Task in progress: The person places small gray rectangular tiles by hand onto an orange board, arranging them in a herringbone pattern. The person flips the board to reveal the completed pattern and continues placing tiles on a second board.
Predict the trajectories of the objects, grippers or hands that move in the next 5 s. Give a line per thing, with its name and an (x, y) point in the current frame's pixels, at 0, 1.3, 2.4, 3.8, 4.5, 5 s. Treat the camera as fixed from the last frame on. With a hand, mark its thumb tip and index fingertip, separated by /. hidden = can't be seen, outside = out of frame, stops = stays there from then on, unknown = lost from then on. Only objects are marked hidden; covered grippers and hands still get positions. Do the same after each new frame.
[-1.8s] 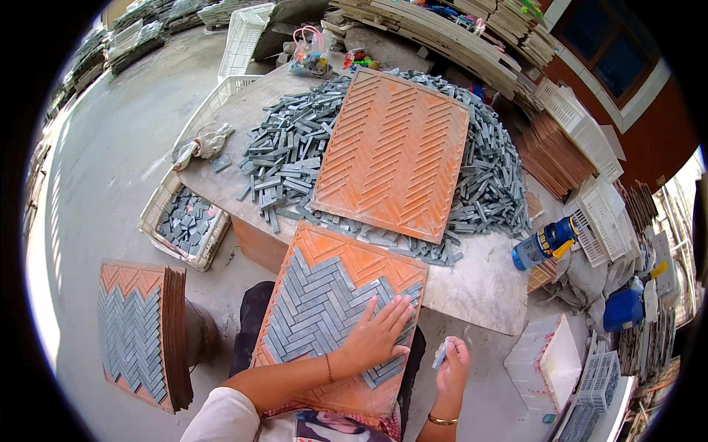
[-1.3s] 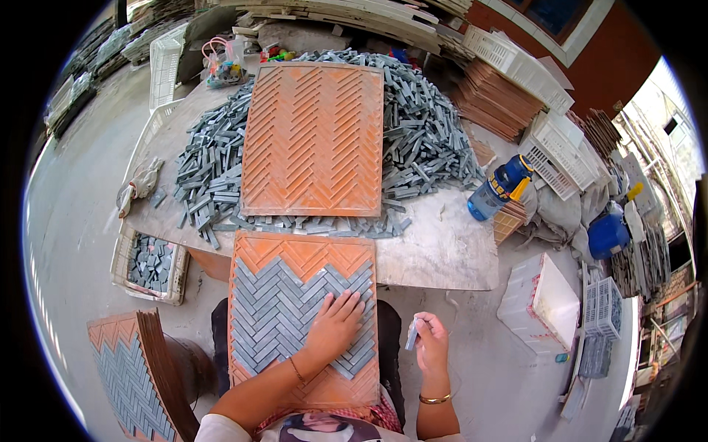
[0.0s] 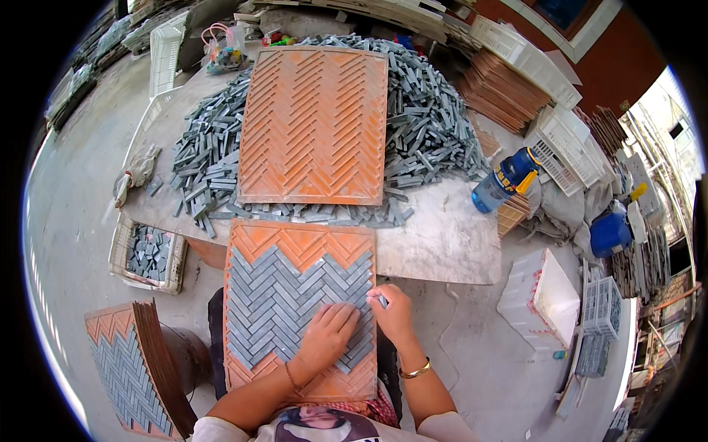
small bunch of gray tiles: (382, 301) (390, 264) (423, 318) (407, 316) (393, 328) (366, 327)
gray rectangular tile: hidden hidden hidden hidden (275, 303) (260, 346)
left hand: (351, 329)/(356, 310) (350, 342)/(349, 304) (328, 317)/(318, 275) (275, 270)/(267, 248) (273, 316)/(272, 300) (254, 351)/(253, 339)
right hand: (369, 299)/(372, 291) (375, 257)/(378, 253) (432, 305)/(426, 303) (415, 299)/(407, 297) (400, 322)/(399, 317) (356, 331)/(358, 319)

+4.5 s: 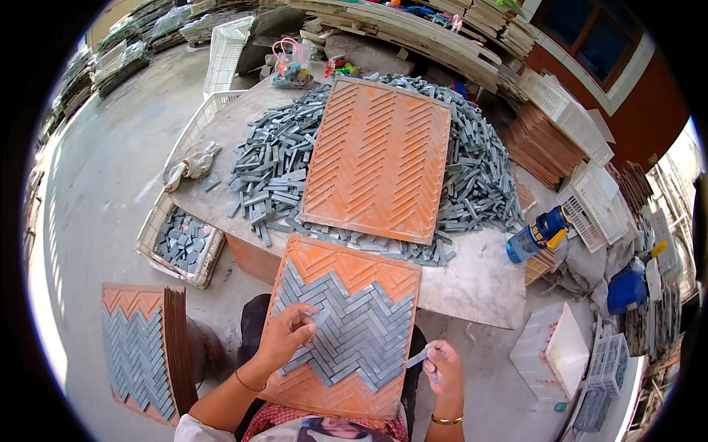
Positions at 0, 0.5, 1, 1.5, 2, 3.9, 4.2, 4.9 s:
small bunch of gray tiles: (420, 357) (395, 353) (403, 377) (368, 395) (369, 391) (392, 391) stops
gray rectangular tile: (317, 318) (292, 355) (283, 367) (281, 397) (290, 396) (292, 386) (294, 386) (302, 389)
left hand: (314, 329)/(315, 314) (284, 359)/(287, 348) (273, 374)/(274, 364) (274, 403)/(272, 394) (282, 403)/(281, 394) (285, 393)/(282, 384) (287, 394)/(285, 385) (295, 397)/(293, 388)
right hand: (429, 351)/(428, 347) (386, 355)/(389, 344) (394, 381)/(399, 372) (366, 403)/(373, 394) (364, 397)/(372, 390) (402, 380)/(404, 385) (401, 375)/(404, 382) (383, 390)/(399, 379)

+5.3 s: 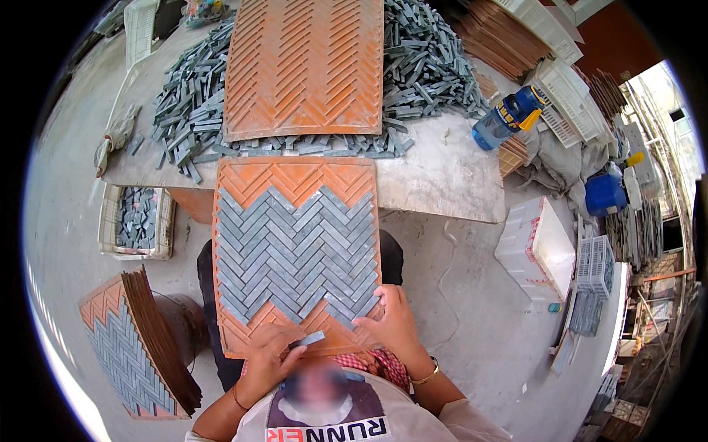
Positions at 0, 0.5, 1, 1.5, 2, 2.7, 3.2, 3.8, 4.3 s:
small bunch of gray tiles: (374, 308) (369, 328) (378, 313) (366, 318) hidden hidden hidden hidden hidden
gray rectangular tile: (311, 338) (333, 314) hidden hidden hidden hidden hidden hidden hidden
handful of gray tiles: hidden hidden hidden hidden (393, 145) (405, 141) (411, 145) (299, 301) (265, 317)
left hand: (303, 349)/(301, 336) (338, 340)/(347, 323) (341, 333)/(345, 325) (341, 340)/(344, 331) (305, 342)/(311, 329) (287, 342)/(294, 333) (305, 325)/(311, 308) (265, 277)/(309, 264) (265, 314)/(273, 295)
right hand: (356, 320)/(377, 293) (381, 323)/(381, 319) (373, 313)/(379, 306) (372, 304)/(375, 292) (380, 155)/(404, 132) (399, 150)/(407, 137) (406, 157)/(410, 144) (320, 308)/(318, 285) (344, 313)/(340, 308)

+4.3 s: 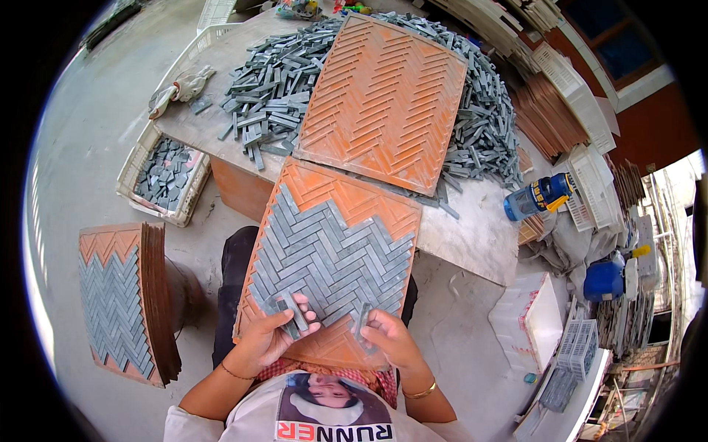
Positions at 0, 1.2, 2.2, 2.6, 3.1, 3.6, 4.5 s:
handful of gray tiles: (290, 314) (294, 330) (324, 337) (330, 338) (337, 335) (341, 347) (324, 332)
gray rectangular tile: (363, 322) (360, 348) (361, 344) (361, 344) hidden hidden hidden
gray rectangular tile: hidden hidden (432, 355) (393, 359) (356, 331) (394, 351) (381, 358)
left hand: (293, 311)/(303, 296) (301, 327)/(301, 317) (337, 340)/(346, 332) (340, 336)/(346, 333) (345, 329)/(357, 325) (352, 352)/(362, 342) (334, 333)/(342, 330)
right hand: (362, 330)/(359, 325) (353, 355)/(365, 351) (433, 338)/(423, 337) (400, 342)/(395, 337) (350, 342)/(356, 320) (401, 349)/(404, 348) (375, 359)/(384, 354)

